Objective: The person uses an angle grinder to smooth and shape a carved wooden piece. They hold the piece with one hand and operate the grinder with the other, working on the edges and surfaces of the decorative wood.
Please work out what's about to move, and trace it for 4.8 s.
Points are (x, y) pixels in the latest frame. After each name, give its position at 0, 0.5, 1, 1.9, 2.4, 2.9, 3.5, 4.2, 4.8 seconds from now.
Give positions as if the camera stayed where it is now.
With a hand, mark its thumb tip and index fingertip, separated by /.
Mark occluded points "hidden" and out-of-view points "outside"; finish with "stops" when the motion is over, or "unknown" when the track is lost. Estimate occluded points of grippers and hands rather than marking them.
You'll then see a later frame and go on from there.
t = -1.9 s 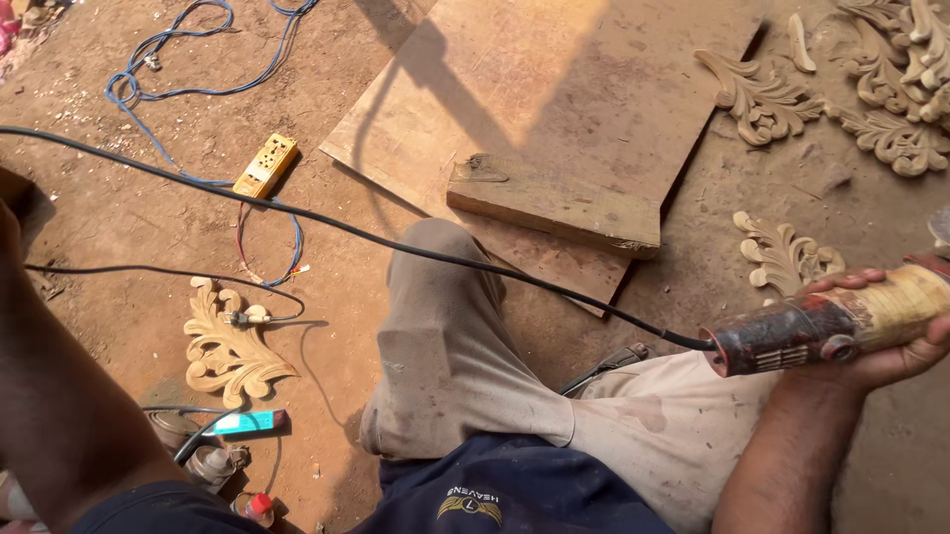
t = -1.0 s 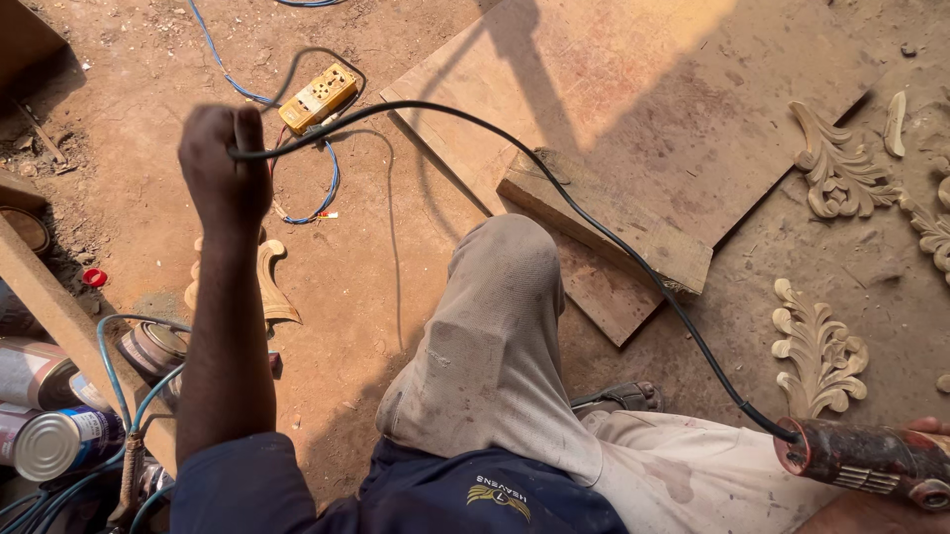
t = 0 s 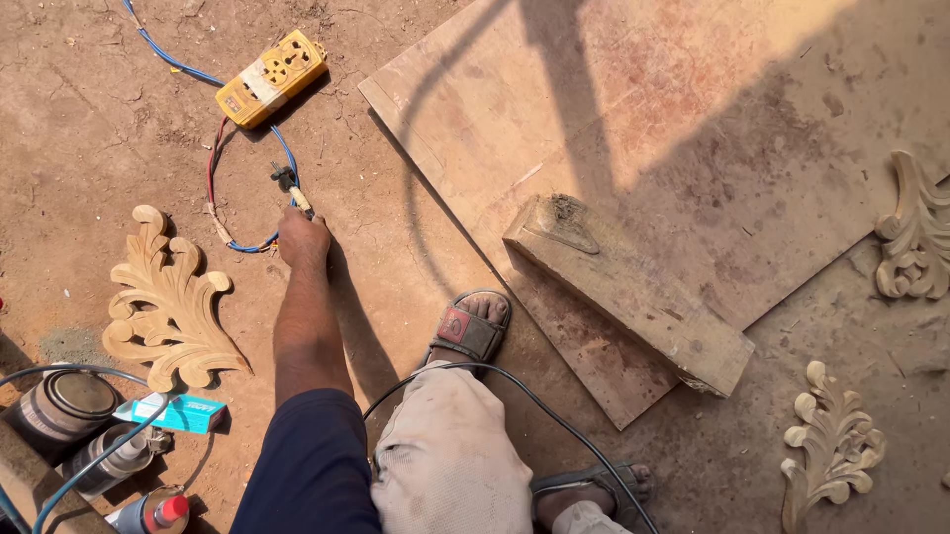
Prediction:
black plug on power cord: (285, 179) (294, 65) (323, 63) (313, 79) hidden hidden (523, 374) stops
left hand: (320, 210)/(299, 211) (282, 95)/(273, 90) (288, 69)/(267, 55) (285, 97)/(274, 73) unknown
right hand: (782, 505)/(762, 477) (757, 487)/(739, 465) (732, 479)/(717, 460) (778, 466)/(761, 447) outside outside outside outside outside

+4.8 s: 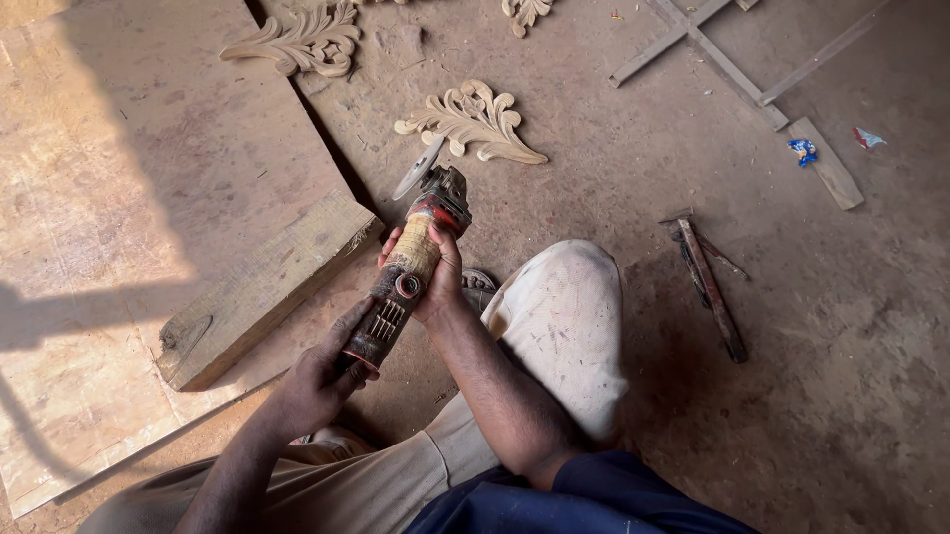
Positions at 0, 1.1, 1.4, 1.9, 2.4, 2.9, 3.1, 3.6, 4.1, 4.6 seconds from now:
angle grinder: (411, 260) (439, 263) (428, 238) (449, 224) (469, 225) (468, 233) (450, 231) (386, 263) (367, 291) (323, 287)
carved wooden leaf ornament: (472, 122) (472, 122) (472, 122) (472, 122) (458, 92) (414, 115) (336, 160) (114, 298) (157, 268) (147, 238)
left hand: (370, 365)/(366, 298) (391, 350)/(399, 281) (374, 334)/(393, 266) (349, 289)/(379, 275) (428, 119)/(423, 107) (390, 132)/(379, 126) (320, 139)/(290, 141) (103, 293)/(50, 294) (149, 267)/(133, 268) (126, 253)/(120, 258)
right hand: (435, 223)/(405, 225) (470, 224)/(437, 228) (456, 210)/(423, 215) (474, 207)/(450, 209) (494, 204)/(477, 208) (488, 208)/(471, 211) (471, 201)/(456, 201) (397, 228)/(388, 227) (358, 258)/(360, 256) (309, 275)/(313, 267)

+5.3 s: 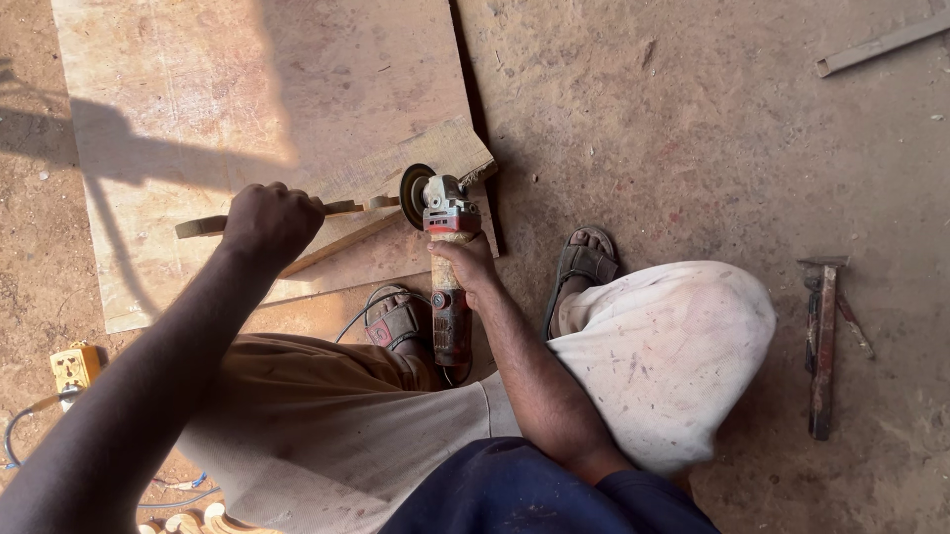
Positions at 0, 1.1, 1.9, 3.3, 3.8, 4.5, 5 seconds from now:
angle grinder: (448, 267) (444, 267) (452, 267) (455, 266) (477, 259) (499, 249) (504, 258)
carved wooden leaf ornament: (325, 209) (331, 214) (327, 219) (333, 226) (336, 205) (360, 189) (365, 176)
left hand: (294, 219)/(291, 215) (297, 233)/(297, 218) (290, 241)/(295, 219) (299, 247)/(307, 226) (305, 216)/(301, 218) (348, 195)/(334, 181) (384, 175)/(378, 167)
right hand: (432, 248)/(438, 237) (428, 248)/(430, 237) (433, 249)/(440, 237) (435, 251)/(441, 241) (461, 242)/(470, 231) (488, 228)/(497, 216) (501, 233)/(505, 228)

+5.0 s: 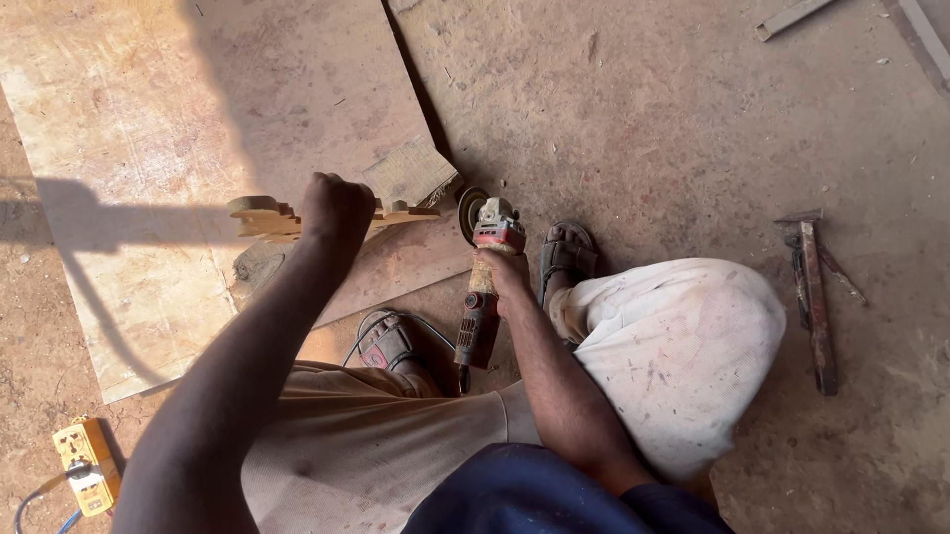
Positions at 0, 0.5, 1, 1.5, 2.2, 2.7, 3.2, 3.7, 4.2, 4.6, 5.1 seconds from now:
angle grinder: (484, 276) (482, 275) (465, 283) (477, 277) (459, 279) (461, 280) (462, 279) (460, 278) (453, 277) (462, 277) (480, 273)
carved wooden leaf ornament: (327, 220) (297, 261) (299, 258) stops
left hand: (350, 214)/(343, 207) (294, 273)/(275, 265) (297, 267)/(277, 260) (292, 266)/(273, 258) (294, 265)/(274, 257) (293, 264)/(275, 256) (296, 265)/(275, 256) (296, 263)/(275, 256) (297, 263)/(276, 255) (296, 263)/(273, 256) (291, 265)/(270, 261)
right hand: (477, 252)/(481, 246) (461, 265)/(469, 242) (447, 294)/(477, 251) (454, 274)/(477, 245) (443, 281)/(474, 243) (442, 280)/(474, 243) (443, 278)/(475, 242) (441, 276)/(473, 241) (436, 278)/(466, 241) (441, 276)/(473, 240) (459, 266)/(479, 244)

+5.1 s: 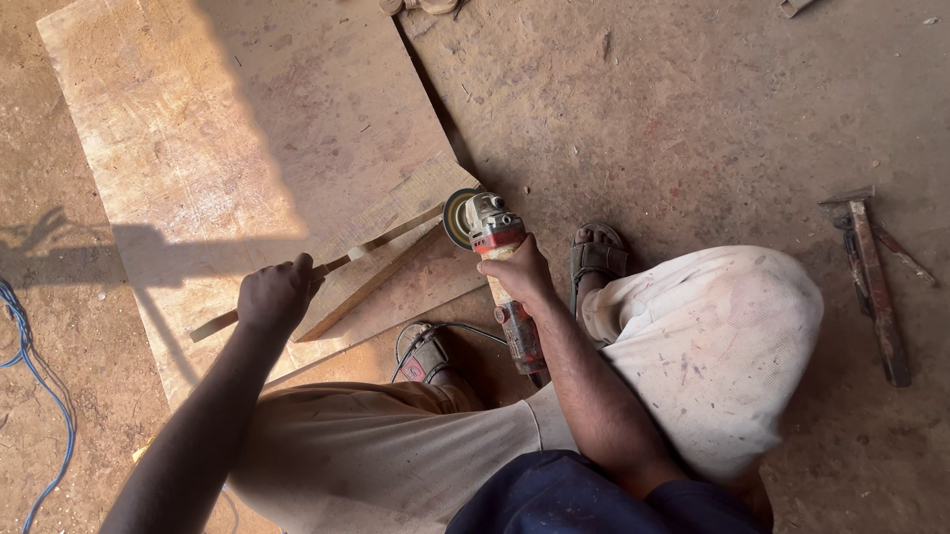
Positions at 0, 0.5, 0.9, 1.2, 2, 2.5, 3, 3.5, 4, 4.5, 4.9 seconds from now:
angle grinder: (505, 274) (481, 281) (514, 273) (493, 276) (485, 272) (510, 265) (510, 265) (491, 273) (501, 270) (491, 274) (508, 269)
right hand: (483, 269)/(502, 246) (469, 289)/(495, 246) (491, 265)/(516, 240) (476, 276)/(503, 238) (472, 279)/(499, 239) (490, 259)/(515, 233) (488, 260)/(515, 233) (469, 273)/(492, 239) (480, 257)/(483, 246) (472, 270)/(493, 241) (486, 256)/(491, 241)

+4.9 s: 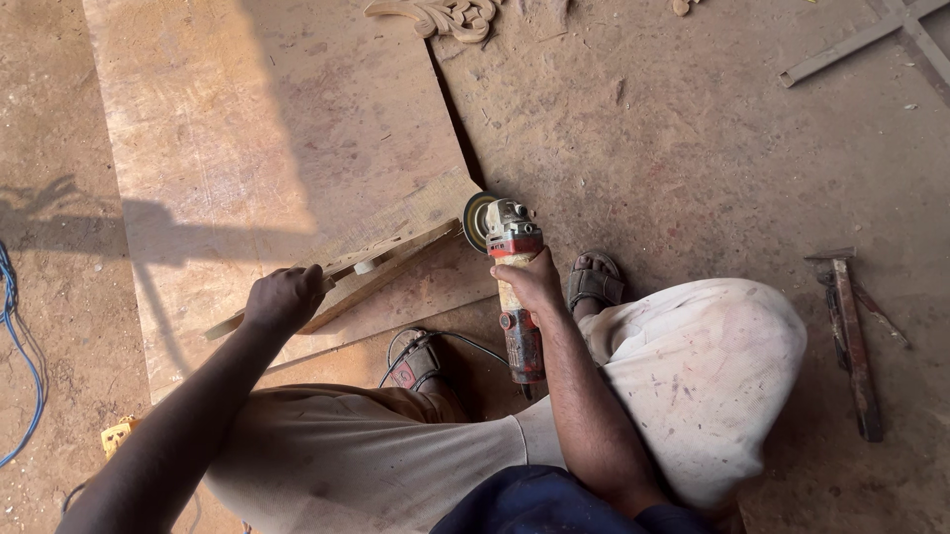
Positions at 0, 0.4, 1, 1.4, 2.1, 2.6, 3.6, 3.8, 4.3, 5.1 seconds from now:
angle grinder: (515, 285) (505, 279) (466, 288) (455, 291) (495, 271) (510, 273) (507, 267) (510, 268) (521, 268) (513, 269)
carved wooden leaf ornament: (335, 276) (325, 257) (329, 256) (332, 257) (335, 251) (333, 251) (333, 247) (337, 253) (338, 240) (354, 231)
left hand: (329, 285)/(314, 277) (323, 273)/(290, 264) (325, 270)/(300, 268) (329, 270)/(306, 267) (332, 265)/(309, 267) (329, 266)/(307, 265) (327, 267)/(305, 259) (316, 273)/(281, 248) (289, 289)/(273, 278) (347, 152)/(325, 158)
right hand: (495, 270)/(502, 256) (485, 266)/(489, 247) (445, 288)/(464, 250) (432, 292)/(456, 252) (472, 262)/(495, 229) (488, 262)/(516, 237) (486, 256)/(501, 235) (492, 256)/(504, 234) (503, 253)/(513, 234) (489, 256)/(498, 233)

